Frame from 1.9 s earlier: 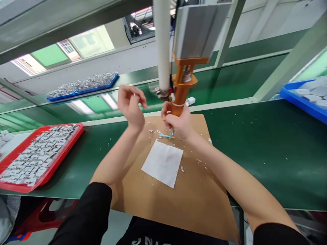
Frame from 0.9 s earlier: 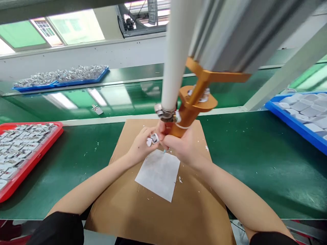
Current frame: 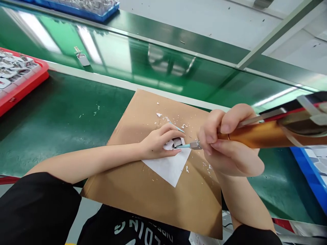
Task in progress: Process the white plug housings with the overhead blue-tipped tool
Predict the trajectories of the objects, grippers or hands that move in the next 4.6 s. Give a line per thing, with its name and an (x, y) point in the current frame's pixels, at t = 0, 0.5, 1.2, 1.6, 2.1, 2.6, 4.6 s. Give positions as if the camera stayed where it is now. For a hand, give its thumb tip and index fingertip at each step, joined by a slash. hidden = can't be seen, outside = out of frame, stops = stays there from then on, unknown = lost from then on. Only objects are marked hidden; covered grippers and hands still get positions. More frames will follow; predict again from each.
orange dispenser tool with blue tip: (271, 133) (272, 134) (270, 135) (267, 135) (272, 132) (269, 133) (289, 105)
white plug housing: (177, 143) (176, 143) (177, 142) (176, 142) (178, 140) (177, 141) (103, 69)
left hand: (180, 149)/(184, 138) (182, 151)/(184, 138) (181, 150)/(185, 139) (177, 148)/(181, 139) (178, 147)/(183, 135) (178, 148)/(184, 135) (163, 138)/(169, 132)
right hand: (210, 138)/(230, 133) (211, 138)/(235, 131) (212, 138)/(231, 131) (212, 139)/(230, 131) (212, 139)/(238, 130) (211, 139)/(239, 136) (218, 132)/(228, 119)

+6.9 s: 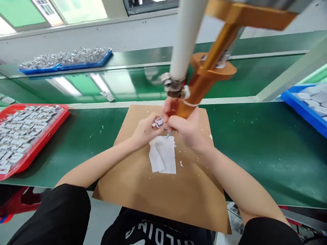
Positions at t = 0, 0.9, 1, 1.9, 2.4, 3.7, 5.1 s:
orange dispenser tool with blue tip: (199, 87) (171, 111) (171, 111) (171, 113) (170, 113) (179, 108) (207, 87)
white plug housing: hidden (126, 140) (123, 141) (111, 142) (113, 143) (114, 141) (133, 96)
right hand: (166, 120)/(169, 112) (155, 127)/(158, 119) (155, 127)/(157, 119) (156, 128)/(159, 120) (157, 128)/(157, 119) (159, 124)/(168, 118) (164, 124)/(168, 116)

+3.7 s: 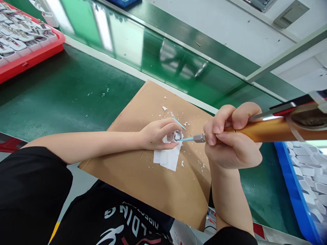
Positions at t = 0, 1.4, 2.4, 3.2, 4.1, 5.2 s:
orange dispenser tool with blue tip: (276, 130) outside (307, 119) (303, 119) (303, 116) (302, 115)
white plug housing: (177, 136) (172, 72) (180, 74) stops
left hand: (177, 140)/(181, 134) (163, 86)/(164, 70) (164, 129)/(166, 132) (165, 130)/(166, 132) (166, 130)/(169, 133) (167, 129)/(171, 131)
right hand: (214, 129)/(236, 130) (218, 132)/(234, 127) (220, 108)/(233, 120) (220, 119)/(237, 120) (220, 125)/(233, 121) (220, 126)/(234, 121)

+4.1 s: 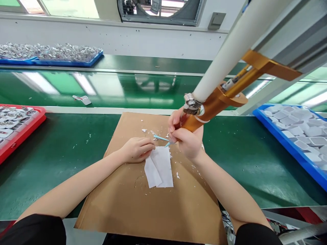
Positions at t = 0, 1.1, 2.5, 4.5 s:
orange dispenser tool with blue tip: (212, 105) (211, 106) (210, 106) (196, 133)
right hand: (172, 131)/(178, 126) (172, 132)/(177, 126) (172, 132)/(176, 125) (171, 142)/(174, 144)

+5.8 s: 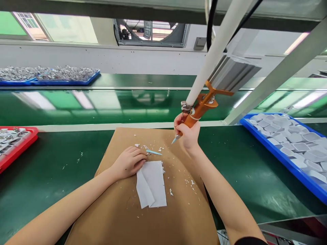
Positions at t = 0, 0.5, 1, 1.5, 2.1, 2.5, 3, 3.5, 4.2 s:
orange dispenser tool with blue tip: (200, 110) (193, 114) stops
left hand: (143, 159)/(147, 160) (142, 159)/(143, 162) (138, 151)/(141, 153) (132, 150)/(139, 147) (133, 152)/(141, 149) (132, 151)/(141, 149) (135, 150)/(139, 150) (139, 150)/(139, 151) (136, 151)/(139, 152)
right hand: (177, 127)/(179, 123) (168, 133)/(171, 128) (168, 134)/(170, 129) (169, 131)/(171, 128) (166, 134)/(168, 131) stops

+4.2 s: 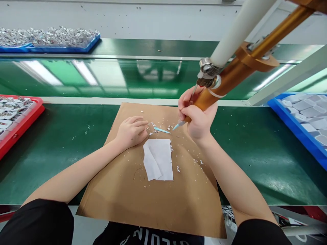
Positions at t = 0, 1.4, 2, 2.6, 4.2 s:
orange dispenser tool with blue tip: (230, 76) (228, 76) (228, 75) (227, 76) (206, 81)
left hand: (145, 128)/(148, 129) (151, 126)/(155, 127) (153, 128)/(155, 127) (153, 128)/(156, 127) (154, 116)/(157, 118)

